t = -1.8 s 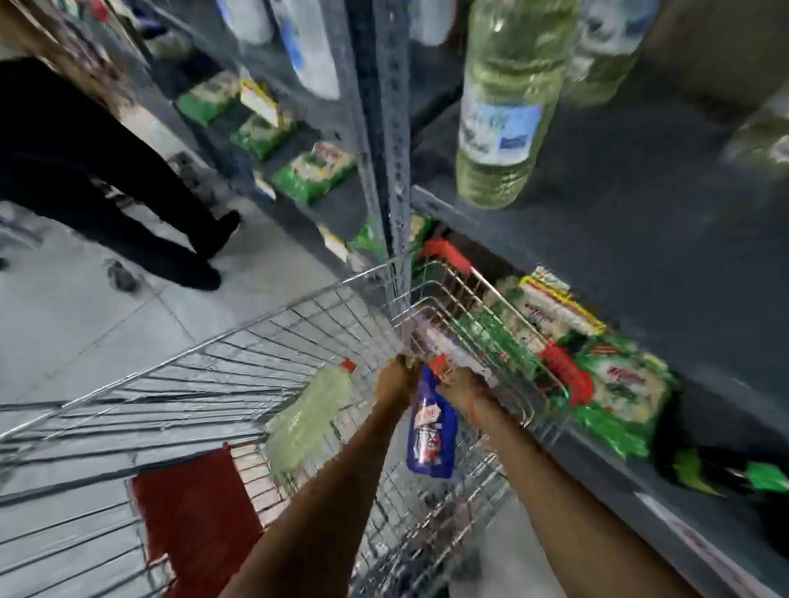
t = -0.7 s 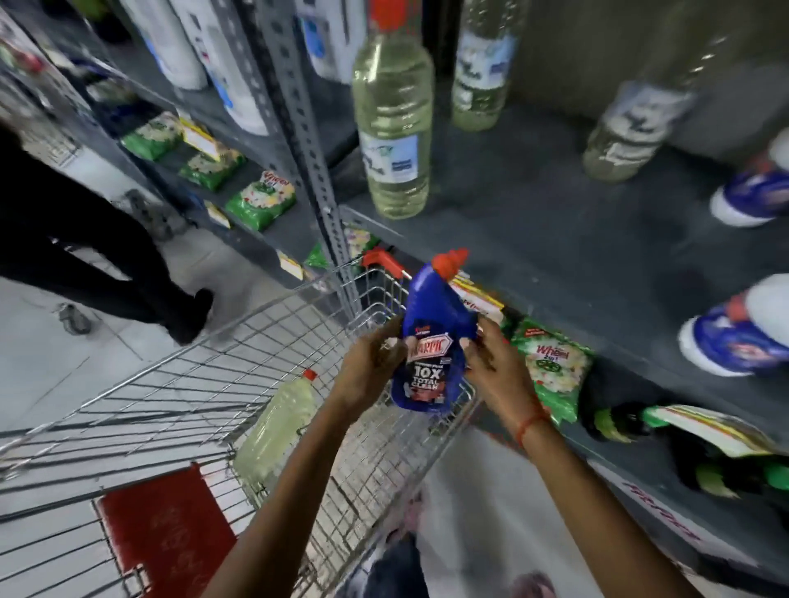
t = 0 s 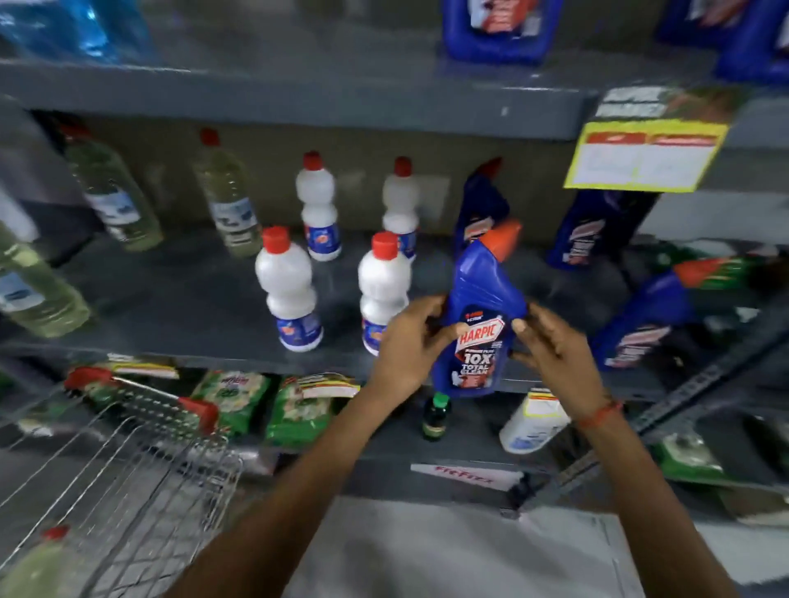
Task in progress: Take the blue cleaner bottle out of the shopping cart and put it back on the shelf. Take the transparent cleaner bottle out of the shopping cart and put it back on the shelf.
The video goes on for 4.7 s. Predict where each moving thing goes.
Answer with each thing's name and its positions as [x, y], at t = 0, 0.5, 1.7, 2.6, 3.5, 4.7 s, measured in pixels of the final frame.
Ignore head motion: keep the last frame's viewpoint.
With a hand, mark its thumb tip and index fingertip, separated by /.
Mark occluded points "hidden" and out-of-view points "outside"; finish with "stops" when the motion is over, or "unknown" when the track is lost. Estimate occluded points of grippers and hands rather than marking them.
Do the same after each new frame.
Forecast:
blue Harpic cleaner bottle: [480, 317] [500, 305] hidden hidden hidden hidden
transparent cleaner bottle with red cap: [34, 571] [34, 571] [34, 571] outside outside [171, 275]
left hand: [467, 326]/[455, 311] [486, 315]/[474, 298] outside outside outside [60, 328]/outside
right hand: [517, 326]/[511, 303] [536, 312]/[540, 286] outside/[6, 576] outside outside [130, 343]/[183, 296]

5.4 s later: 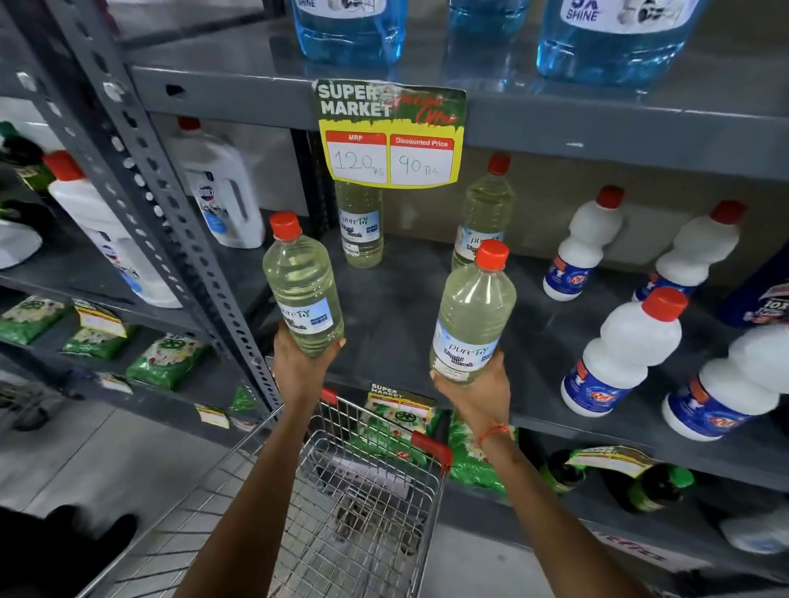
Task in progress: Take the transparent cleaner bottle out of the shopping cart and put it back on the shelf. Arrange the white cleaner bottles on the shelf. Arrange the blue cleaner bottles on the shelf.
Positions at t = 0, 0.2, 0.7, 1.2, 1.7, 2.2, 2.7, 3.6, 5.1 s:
blue Harpic cleaner bottle: hidden hidden hidden hidden outside outside outside outside [768, 387]
white cleaner bottle with red cap: [623, 355] [623, 355] [623, 355] [623, 355] [623, 355] [604, 349] [603, 351] [622, 355] [622, 355]
white cleaner bottle with red cap: [735, 383] [735, 383] [735, 383] [735, 383] [735, 383] [736, 375] [736, 374] [753, 380] [753, 380]
left hand: [345, 342]/[297, 323] [344, 342]/[298, 324] [344, 343]/[301, 327] [346, 345]/[300, 326] [485, 388]/[404, 350] [642, 413]/[562, 366] [632, 412]/[581, 375] [659, 411]/[573, 368] outside
right hand: [431, 377]/[476, 348] [432, 375]/[476, 347] [431, 376]/[478, 348] [432, 373]/[478, 348] [548, 388]/[588, 352] [692, 438]/[752, 408] [687, 426]/[726, 402] [713, 434]/[767, 403] outside

